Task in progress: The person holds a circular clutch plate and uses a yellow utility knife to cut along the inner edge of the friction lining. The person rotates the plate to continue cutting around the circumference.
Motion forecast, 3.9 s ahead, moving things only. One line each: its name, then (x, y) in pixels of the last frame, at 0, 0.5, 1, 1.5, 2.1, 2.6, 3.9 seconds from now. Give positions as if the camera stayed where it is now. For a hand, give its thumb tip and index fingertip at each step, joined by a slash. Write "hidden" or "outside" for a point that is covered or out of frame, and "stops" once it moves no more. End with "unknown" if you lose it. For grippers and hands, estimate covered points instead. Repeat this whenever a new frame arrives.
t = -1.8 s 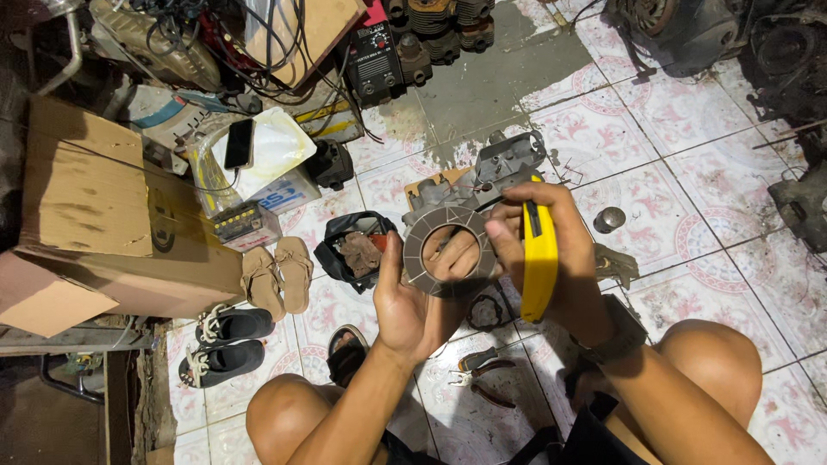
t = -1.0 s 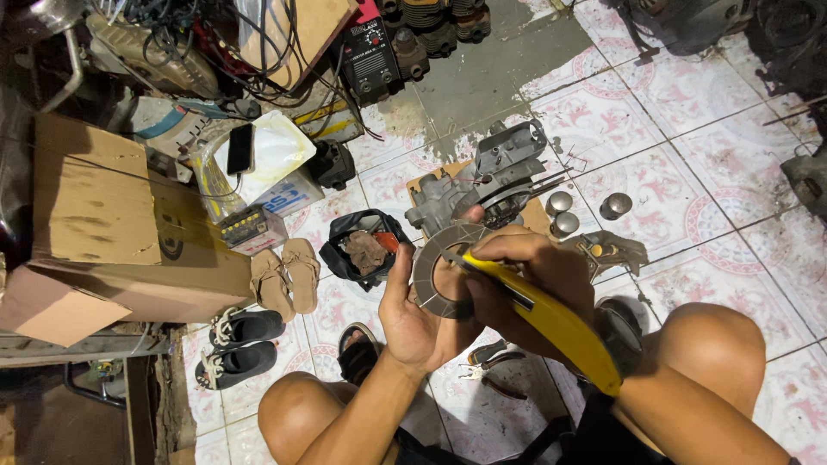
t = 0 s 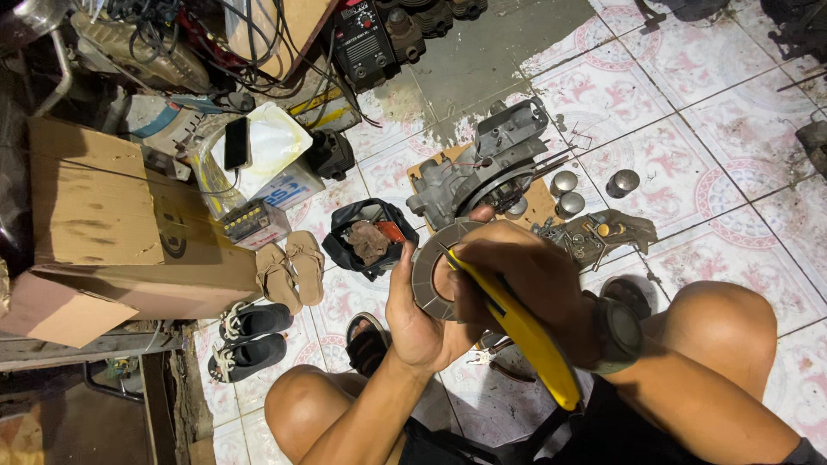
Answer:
yellow utility knife: (519, 325) (516, 342) (510, 347) (514, 352) (518, 357) (519, 356) (520, 342)
left hand: (396, 238)/(480, 236) (412, 243)/(490, 227) (414, 254)/(487, 219) (417, 258)/(488, 214) (416, 260)/(487, 220) (416, 259)/(487, 223) (411, 250)/(493, 229)
right hand: (454, 287)/(458, 259) (448, 289)/(464, 273) (456, 287)/(466, 287) (454, 295)/(467, 292) (453, 294)/(465, 302) (452, 298)/(467, 304) (450, 279)/(468, 278)

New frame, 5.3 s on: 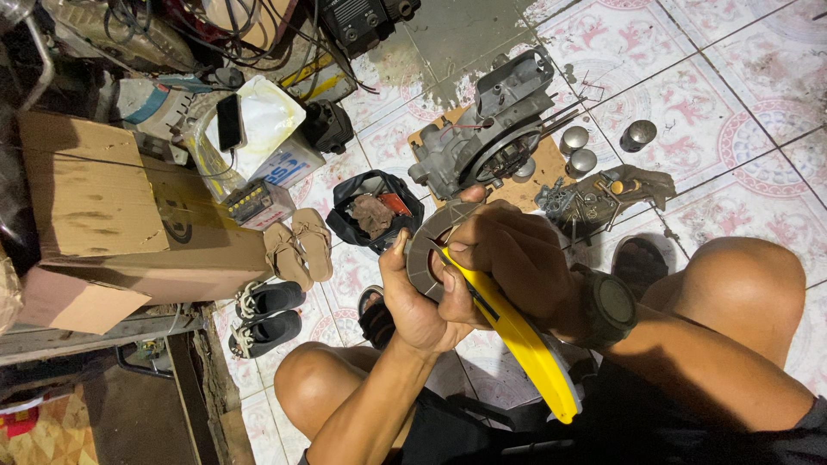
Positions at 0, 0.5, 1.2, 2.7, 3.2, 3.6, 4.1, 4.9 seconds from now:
left hand: (413, 244)/(476, 194) (404, 243)/(476, 194) (404, 240)/(479, 192) (400, 237)/(475, 195) (400, 240)/(474, 193) (401, 242)/(475, 194) (398, 243)/(473, 197) (396, 246)/(475, 205)

